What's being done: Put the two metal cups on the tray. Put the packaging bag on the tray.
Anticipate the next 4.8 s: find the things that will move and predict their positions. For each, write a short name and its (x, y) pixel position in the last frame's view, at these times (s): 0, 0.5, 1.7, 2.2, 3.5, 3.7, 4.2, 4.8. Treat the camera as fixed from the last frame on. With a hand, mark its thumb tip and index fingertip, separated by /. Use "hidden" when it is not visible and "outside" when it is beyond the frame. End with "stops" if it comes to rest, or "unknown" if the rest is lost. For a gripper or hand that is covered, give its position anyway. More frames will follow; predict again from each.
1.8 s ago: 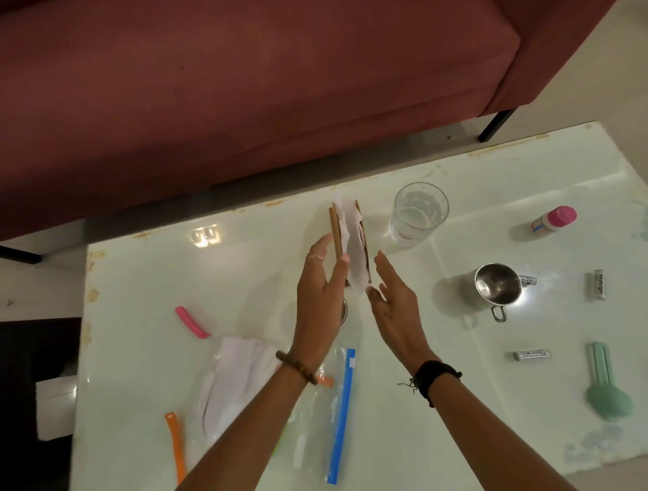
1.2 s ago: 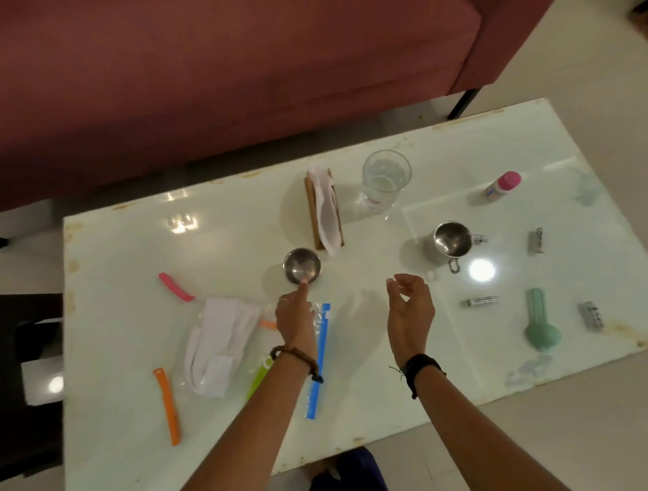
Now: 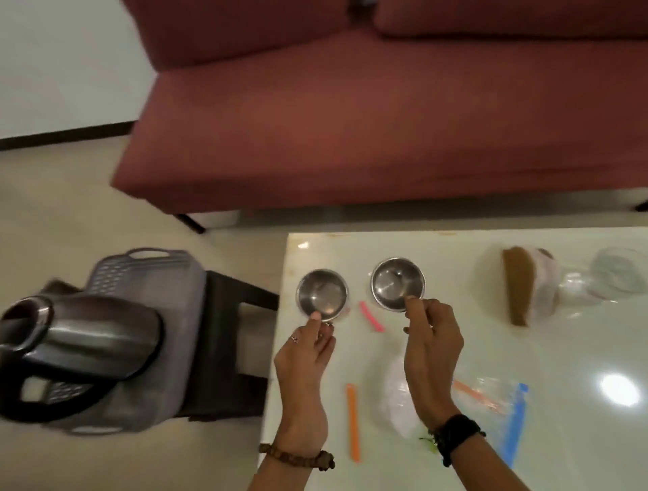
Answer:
small steel cup: (322, 294) (79, 258) (99, 288) stops
small steel cup: (397, 283) (126, 248) (135, 274) stops
clear zip bag of tissues: (451, 407) (451, 407) (451, 407) (451, 407) (448, 420) (434, 395) (383, 350) (241, 319)
left hand: (322, 317)/(329, 324) (95, 262)/(104, 260) (109, 281)/(129, 290) (168, 284)/(160, 269) (467, 356)/(477, 357) (421, 324)/(432, 330) (315, 284)/(324, 291) (256, 340)/(285, 330)
right hand: (410, 299)/(404, 316) (139, 249)/(141, 266) (141, 269)/(143, 280) (188, 281)/(187, 281) (477, 364)/(473, 370) (446, 360)/(448, 368) (402, 413)/(412, 360) (255, 304)/(229, 316)

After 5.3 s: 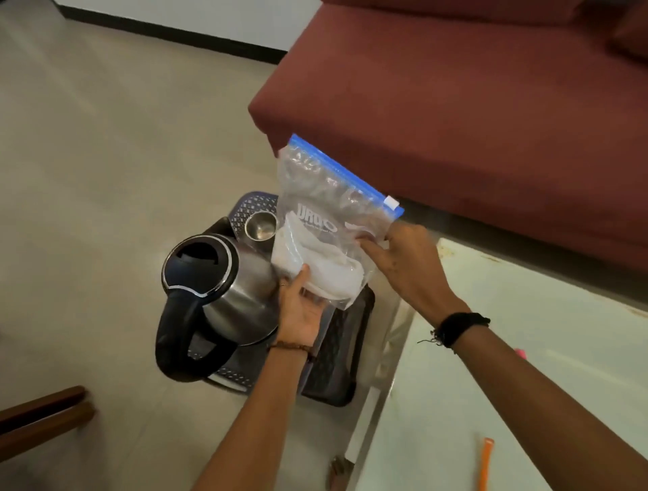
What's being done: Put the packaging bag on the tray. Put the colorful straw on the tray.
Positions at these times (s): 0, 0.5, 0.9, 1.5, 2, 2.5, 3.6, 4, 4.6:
clear zip bag of tissues: (329, 225) (307, 222) (290, 231) (265, 225) (251, 222) (259, 225) stops
pink sealing clip: (520, 353) (520, 353) (520, 353) (520, 353) (520, 353) (520, 353) (388, 362) (275, 341) (272, 350)
lime green sealing clip: outside outside outside outside outside outside (466, 407) (285, 359) (307, 375)
left hand: (311, 268)/(308, 255) (291, 262)/(285, 261) (301, 276)/(296, 273) (285, 257)/(295, 254) (300, 265)/(302, 260) (518, 415)/(521, 401) (403, 359)/(402, 358) (278, 334)/(268, 348) (477, 469)/(458, 451)
right hand: (357, 234)/(365, 239) (301, 237)/(309, 212) (327, 244)/(321, 239) (300, 249)/(299, 239) (325, 262)/(316, 251) (571, 435)/(558, 431) (460, 398)/(475, 375) (295, 334)/(296, 332) (512, 421)/(504, 408)

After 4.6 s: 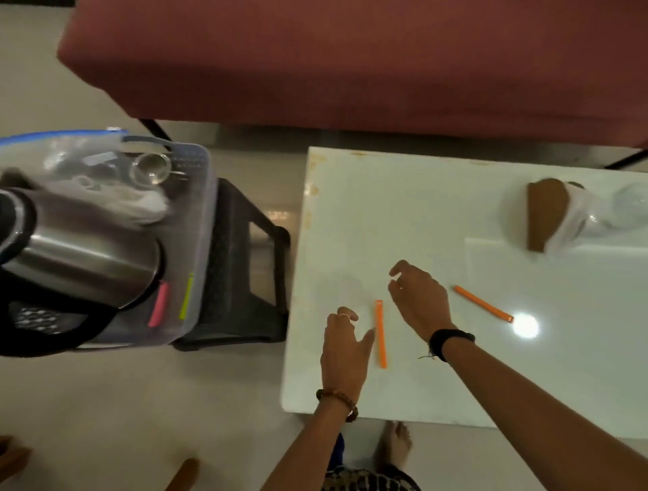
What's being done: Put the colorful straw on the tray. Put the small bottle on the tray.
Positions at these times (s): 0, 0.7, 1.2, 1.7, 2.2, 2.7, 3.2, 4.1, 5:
long orange sealing clip: (381, 333) (389, 331) (163, 294) (178, 277) hidden hidden hidden (185, 281) (185, 281)
long orange sealing clip: (483, 304) (432, 314) (205, 274) hidden hidden hidden hidden (192, 275) (192, 275)
small silver battery: outside outside outside outside outside outside outside (229, 302) hidden
small silver battery: hidden hidden hidden hidden outside outside outside (276, 292) hidden
left hand: (374, 326)/(360, 319) (400, 342)/(396, 331) (149, 303)/(155, 296) (187, 280)/(193, 283) (630, 394)/(623, 365) outside outside (236, 303)/(225, 296) (435, 304)/(444, 294)
right hand: (397, 280)/(392, 273) (453, 325)/(448, 319) (190, 275)/(188, 281) (220, 257)/(220, 259) outside outside outside (274, 295)/(286, 284) (455, 299)/(457, 298)

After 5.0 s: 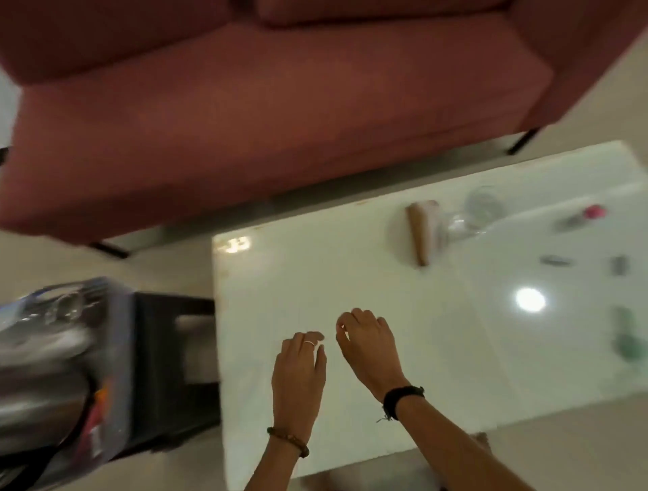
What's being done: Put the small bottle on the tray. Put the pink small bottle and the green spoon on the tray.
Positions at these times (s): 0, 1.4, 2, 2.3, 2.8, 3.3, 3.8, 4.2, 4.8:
small silver battery: (556, 261) (537, 285) (197, 400) (123, 412) hidden hidden hidden hidden hidden
small silver battery: (620, 265) (598, 280) (242, 376) (128, 392) hidden hidden hidden hidden hidden
small bottle with pink cap: (590, 214) (590, 214) (590, 214) (590, 214) (590, 214) (590, 214) (590, 214) (600, 248) (323, 314)
mint green spoon: (628, 337) (628, 337) (628, 337) (628, 337) (628, 337) (628, 337) (628, 337) outside (358, 303)
left hand: (321, 353)/(326, 342) (601, 278)/(596, 276) (192, 407)/(188, 401) (98, 420)/(105, 422) (112, 410)/(106, 397) (540, 327)/(545, 320) (645, 234)/(647, 192) outside (343, 317)/(324, 304)
right hand: (345, 340)/(344, 340) outside (228, 395)/(236, 392) (85, 402)/(96, 373) (119, 422)/(124, 412) (585, 338)/(583, 343) outside outside (352, 311)/(360, 308)

